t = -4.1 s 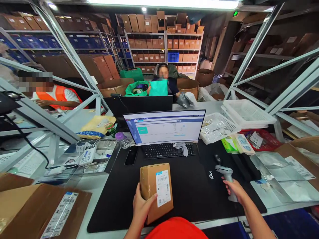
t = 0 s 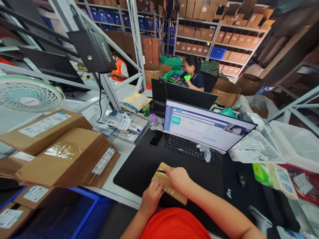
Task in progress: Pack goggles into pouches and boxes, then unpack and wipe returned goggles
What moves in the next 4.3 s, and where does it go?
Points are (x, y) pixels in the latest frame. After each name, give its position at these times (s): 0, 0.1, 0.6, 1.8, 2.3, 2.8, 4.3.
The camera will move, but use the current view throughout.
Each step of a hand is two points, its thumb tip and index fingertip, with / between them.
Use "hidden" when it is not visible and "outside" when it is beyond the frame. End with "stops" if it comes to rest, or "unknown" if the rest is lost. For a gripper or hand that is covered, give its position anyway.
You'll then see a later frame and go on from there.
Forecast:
black utility knife: (162, 171) (161, 171) (190, 188) (161, 173) (162, 174) (187, 186) (184, 166)
left hand: (160, 187)/(166, 180) (160, 187)/(165, 181) (159, 187)/(166, 176) (158, 188)/(163, 184) (156, 189)/(163, 184) (156, 183)/(165, 173) unknown
right hand: (171, 174)/(167, 173) (170, 176)/(166, 173) (202, 195)/(195, 192) (167, 174)/(165, 172) (171, 177)/(167, 174) (196, 190)/(191, 189) (179, 183)/(181, 168)

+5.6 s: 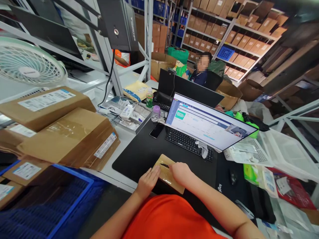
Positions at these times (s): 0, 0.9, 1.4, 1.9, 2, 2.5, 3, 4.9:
small cardboard box: (168, 175) (173, 173) (172, 176) (170, 177) (170, 177) (170, 178) (167, 180) (169, 187)
black utility knife: (165, 165) (196, 171) (184, 164) (184, 166) (184, 166) (184, 163) (184, 164) (193, 171)
left hand: (153, 176)/(162, 170) (161, 171)/(166, 170) (159, 178)/(166, 173) (156, 181)/(162, 180) (156, 181)/(161, 180) (173, 190)/(170, 180) (173, 191)/(168, 191) (171, 178)/(172, 169)
right hand: (172, 170)/(170, 170) (201, 176)/(197, 172) (179, 172)/(182, 163) (178, 176)/(181, 165) (178, 176)/(181, 166) (177, 171)/(181, 163) (176, 171)/(180, 164) (196, 177)/(191, 172)

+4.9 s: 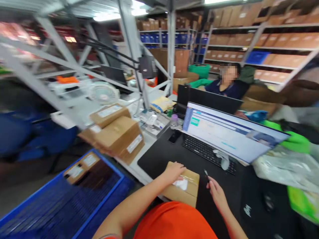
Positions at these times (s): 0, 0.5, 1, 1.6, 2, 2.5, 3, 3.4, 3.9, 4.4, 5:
small cardboard box: (181, 185) (181, 182) (180, 182) (180, 180) (180, 181) (181, 181) (180, 178) (175, 161) (179, 160) (180, 159) (176, 158)
black utility knife: (207, 175) (204, 189) (206, 186) (217, 177) (208, 180) (205, 182) (220, 188) (226, 199) (187, 182) (187, 181) (232, 186)
left hand: (184, 177)/(185, 169) (182, 172)/(186, 167) (181, 170)/(184, 167) (181, 170)/(184, 166) (182, 170)/(185, 166) (183, 167)/(186, 165) (180, 164)/(184, 160) (172, 157)/(168, 145) (176, 158)/(169, 145) (177, 158)/(170, 145) (170, 158)/(164, 148)
right hand: (209, 181)/(206, 177) (212, 198)/(207, 189) (214, 191)/(210, 184) (225, 184)/(221, 179) (217, 185)/(213, 180) (212, 187)/(208, 181) (228, 197)/(225, 192) (223, 199)/(220, 192) (193, 190)/(190, 183) (192, 187)/(190, 181) (234, 188)/(226, 190)

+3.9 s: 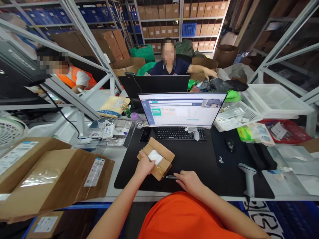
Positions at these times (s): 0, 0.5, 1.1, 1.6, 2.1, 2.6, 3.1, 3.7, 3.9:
small cardboard box: (156, 159) (156, 159) (153, 159) (153, 162) (154, 162) (151, 164) (155, 164) (152, 165) (151, 165)
black utility knife: (170, 177) (170, 176) (206, 153) (210, 139) (208, 141) stops
left hand: (152, 160)/(139, 151) (152, 160)/(140, 151) (145, 164)/(135, 158) (144, 169)/(139, 168) (143, 166)/(145, 161) (144, 166)/(140, 155) (138, 155)/(136, 150) (135, 157)/(132, 152) (135, 163)/(131, 157)
right hand: (178, 180)/(174, 175) (177, 178)/(173, 173) (207, 153)/(203, 158) (208, 141)/(211, 139) (192, 149)/(190, 144) (159, 168)/(158, 167) (171, 175)/(172, 175) (158, 167)/(156, 158) (155, 165)/(154, 158)

